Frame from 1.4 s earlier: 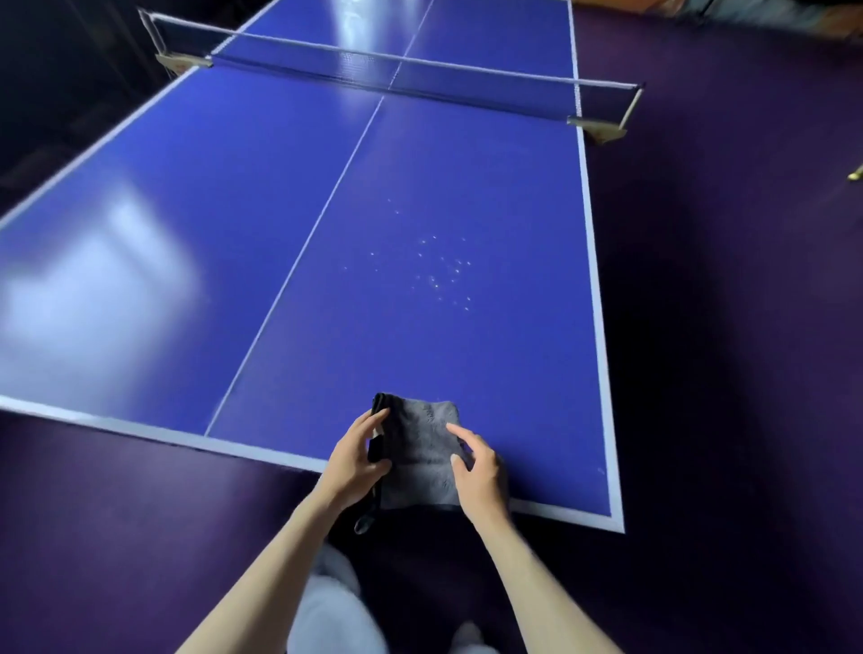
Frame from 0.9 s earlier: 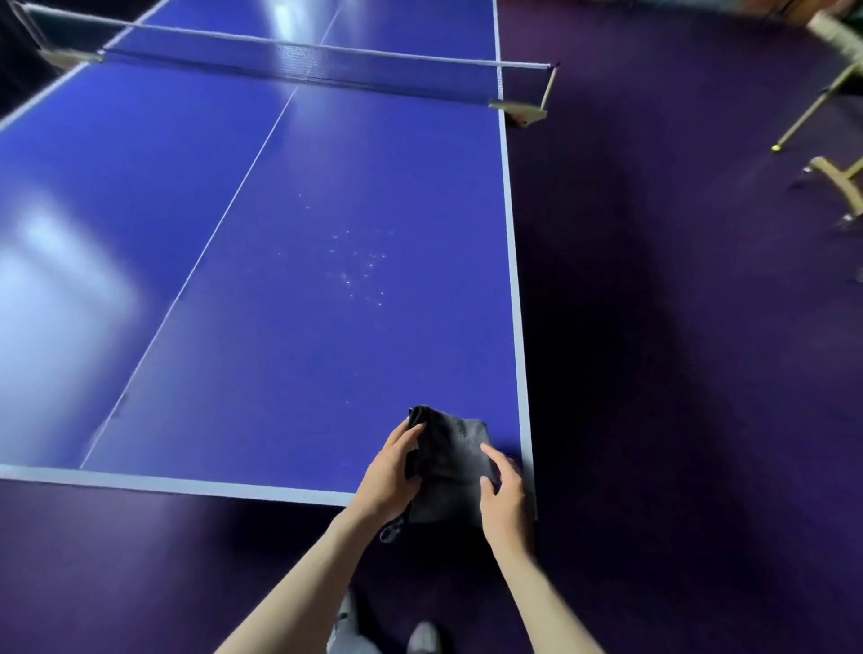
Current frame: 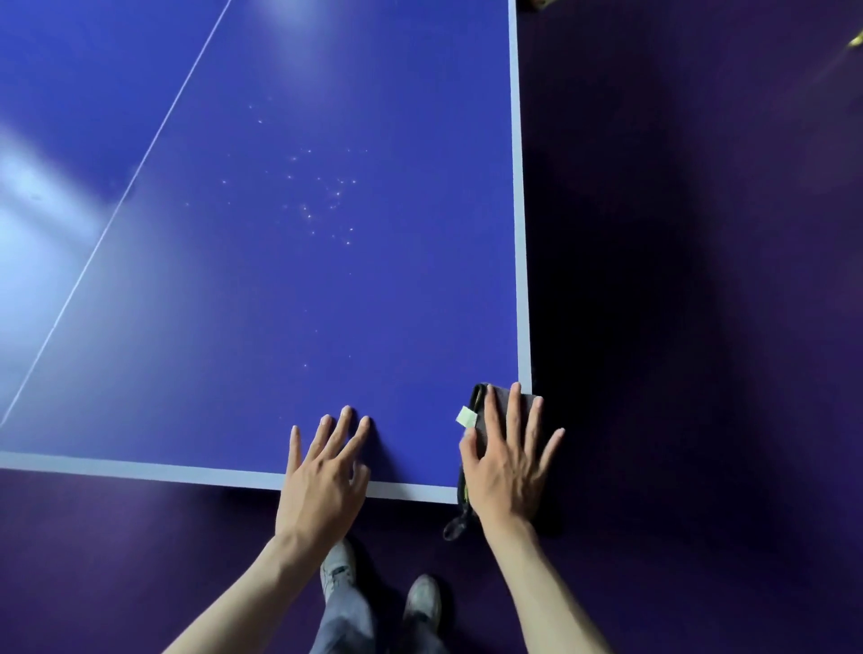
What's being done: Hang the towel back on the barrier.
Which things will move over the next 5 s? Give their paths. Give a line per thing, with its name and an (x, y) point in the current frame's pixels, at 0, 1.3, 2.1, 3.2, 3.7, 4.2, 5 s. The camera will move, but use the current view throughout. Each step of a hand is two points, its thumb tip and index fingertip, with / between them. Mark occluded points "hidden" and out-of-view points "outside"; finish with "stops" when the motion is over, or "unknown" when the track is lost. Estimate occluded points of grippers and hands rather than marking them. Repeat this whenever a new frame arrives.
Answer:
gray towel with yellow lining: (503, 452) (203, 435) (178, 424) (128, 417) (57, 397) (105, 310) (103, 310)
left hand: (353, 465)/(361, 423) (99, 450)/(124, 418) (67, 448)/(119, 408) outside outside outside (17, 357)/(39, 324)
right hand: (479, 433)/(500, 396) (145, 423)/(174, 380) (141, 410)/(161, 368) (101, 406)/(135, 375) (25, 376)/(58, 341) (68, 296)/(100, 264) (58, 296)/(87, 264)

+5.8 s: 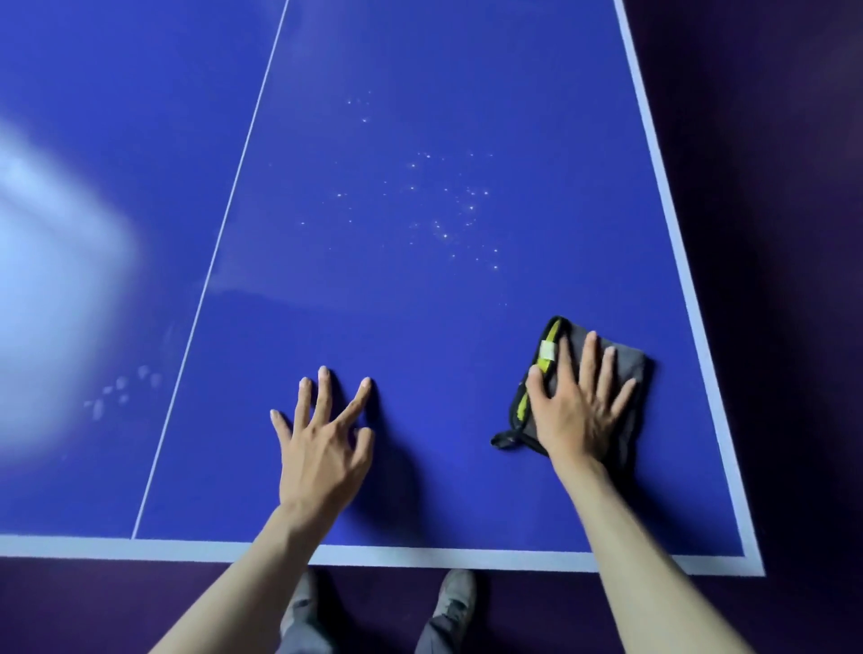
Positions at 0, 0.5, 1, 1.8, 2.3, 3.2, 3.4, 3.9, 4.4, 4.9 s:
gray towel with yellow lining: (581, 394) (431, 385) (673, 394) (685, 396) (669, 291) (518, 307) (629, 299) (476, 290) (584, 287) (279, 279)
left hand: (357, 431)/(362, 388) (349, 410)/(358, 388) (524, 412)/(530, 372) (529, 388)/(528, 357) (539, 373)/(527, 333) (428, 340)/(430, 298) (435, 348)/(436, 315) (419, 346)/(437, 314) (339, 335)/(354, 312) (166, 343)/(178, 325)
right hand: (541, 372)/(564, 350) (398, 378)/(405, 336) (645, 378)/(656, 344) (653, 387)/(661, 344) (642, 281)/(648, 246) (492, 300)/(497, 262) (601, 287)/(612, 258) (440, 286)/(446, 244) (554, 273)/(571, 247) (239, 266)/(259, 229)

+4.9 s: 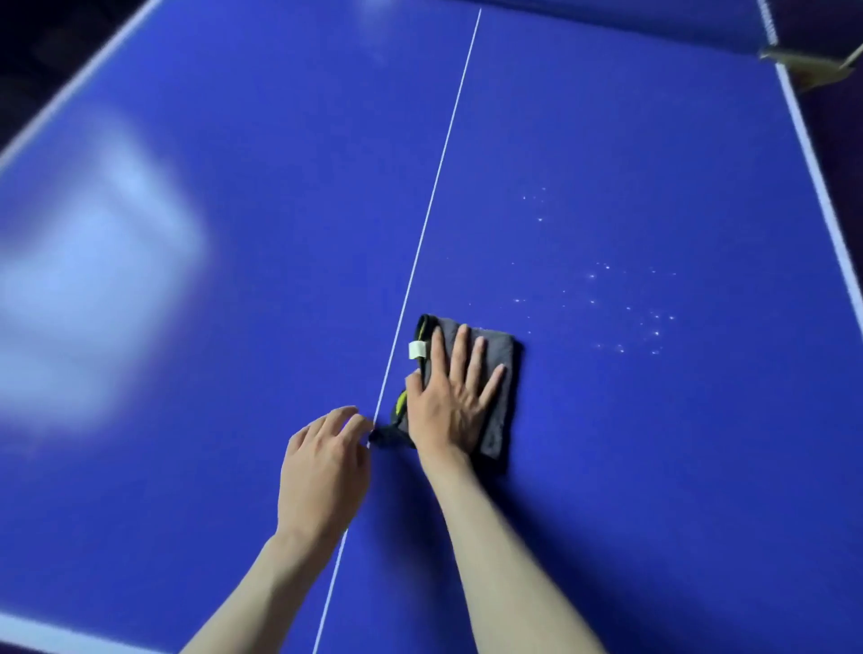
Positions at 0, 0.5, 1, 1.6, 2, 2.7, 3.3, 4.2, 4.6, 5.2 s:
gray towel with yellow lining: (458, 390) (563, 419) (428, 381) (412, 402) (439, 281) (449, 329) (605, 324) (715, 342) (612, 325) (834, 368)
left hand: (351, 455)/(365, 438) (314, 437)/(328, 399) (315, 459)/(336, 408) (313, 365)/(326, 338) (341, 329)/(349, 301) (349, 332)/(350, 304) (410, 349)/(413, 330) (548, 371)/(557, 330) (551, 363)/(562, 328) (674, 376)/(684, 332)
right hand: (421, 371)/(441, 332) (533, 405)/(553, 370) (390, 364)/(411, 324) (373, 397)/(391, 348) (408, 271)/(422, 238) (418, 321)/(433, 282) (568, 310)/(586, 285) (686, 325)/(700, 301) (582, 324)/(586, 285) (812, 349)/(807, 325)

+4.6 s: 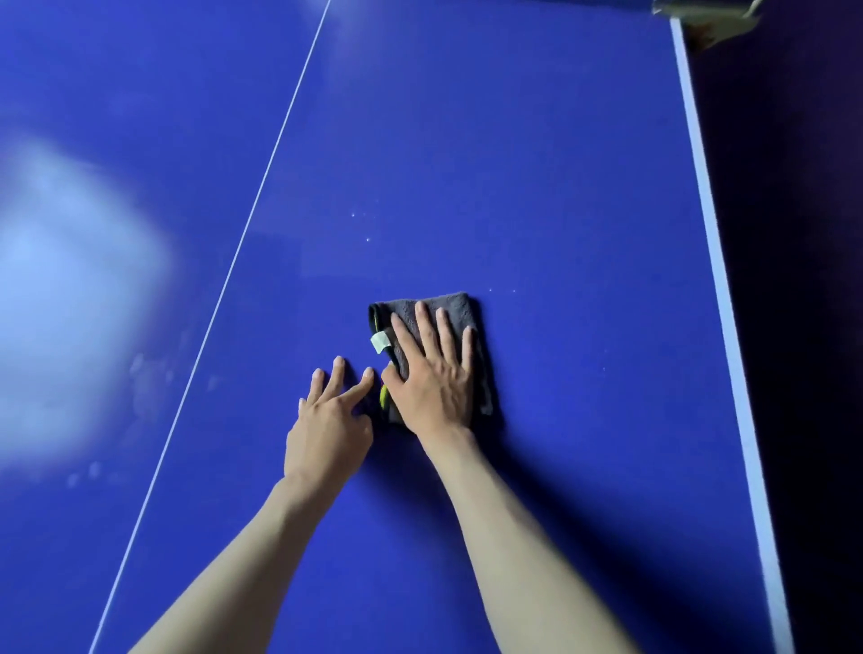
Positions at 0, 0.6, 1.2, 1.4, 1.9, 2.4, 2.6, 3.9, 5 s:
gray towel with yellow lining: (431, 361) (682, 390) (673, 377) (710, 386) (606, 355) (692, 307) (570, 287) (447, 283) (362, 251)
left hand: (350, 415)/(371, 371) (490, 418)/(510, 364) (472, 420)/(517, 361) (477, 421)/(517, 361) (474, 374)/(478, 341) (441, 349)/(452, 314) (438, 355)/(449, 320) (257, 322)/(258, 286) (179, 301)/(203, 284)
right hand: (394, 365)/(403, 317) (657, 370)/(660, 339) (653, 373)/(645, 333) (696, 376)/(689, 339) (577, 349)/(588, 304) (669, 286)/(688, 262) (545, 273)/(560, 244) (425, 275)/(446, 242) (341, 242)/(364, 214)

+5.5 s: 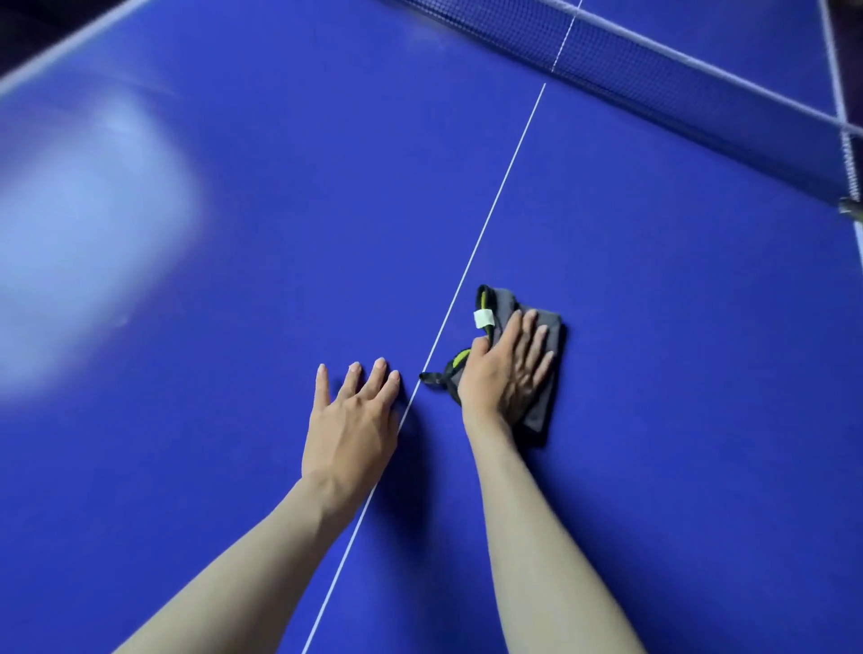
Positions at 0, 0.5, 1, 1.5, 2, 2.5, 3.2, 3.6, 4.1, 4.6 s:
gray towel with yellow lining: (512, 360) (457, 421) (477, 368) (535, 380) (724, 585) outside outside outside outside outside
left hand: (385, 404)/(384, 386) (375, 405)/(382, 382) (377, 409)/(386, 374) (373, 408)/(384, 378) (448, 487)/(462, 462) outside unknown
right hand: (489, 342)/(521, 319) (431, 416)/(454, 369) (453, 357)/(469, 320) (519, 368)/(530, 337) (732, 570)/(743, 544) outside outside outside outside outside

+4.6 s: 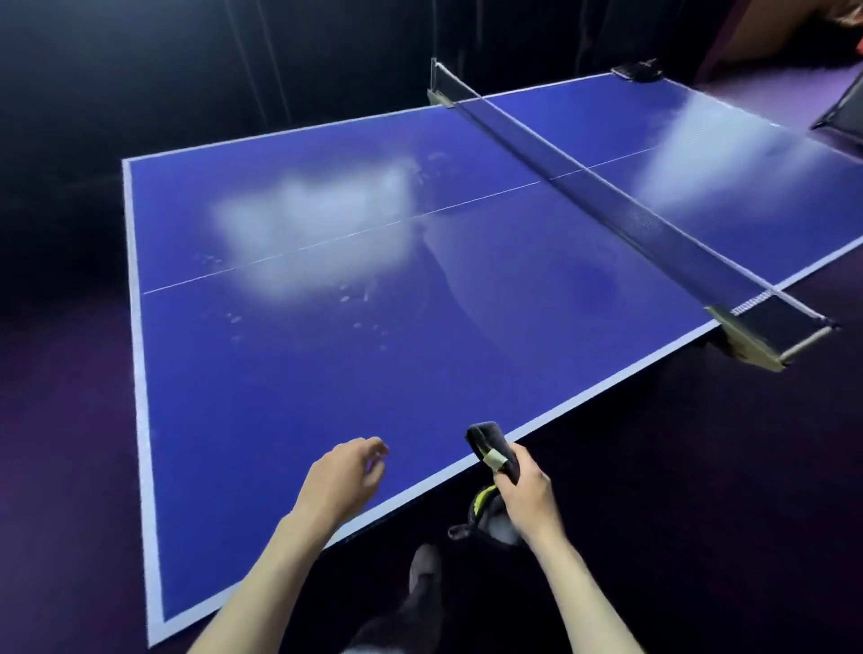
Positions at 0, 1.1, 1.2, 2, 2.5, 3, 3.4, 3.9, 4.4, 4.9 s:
gray towel with yellow lining: (495, 485) (516, 404) (521, 405) (375, 470) (173, 591) (165, 559) (250, 542) (436, 442) (517, 395) (480, 364)
left hand: (377, 456)/(387, 450) (436, 441)/(429, 424) (433, 443)/(429, 424) (194, 568)/(181, 543) outside/(77, 642) (79, 638)/(90, 617) (156, 593)/(152, 569) (346, 488)/(339, 457) (423, 420)/(408, 398) (387, 417)/(383, 401)
right hand: (500, 478)/(493, 454) (509, 417)/(508, 372) (515, 417)/(511, 374) (353, 476)/(367, 431) (139, 611)/(164, 541) (139, 564)/(152, 508) (233, 551)/(235, 502) (423, 446)/(420, 409) (503, 398)/(498, 366) (463, 366)/(467, 332)

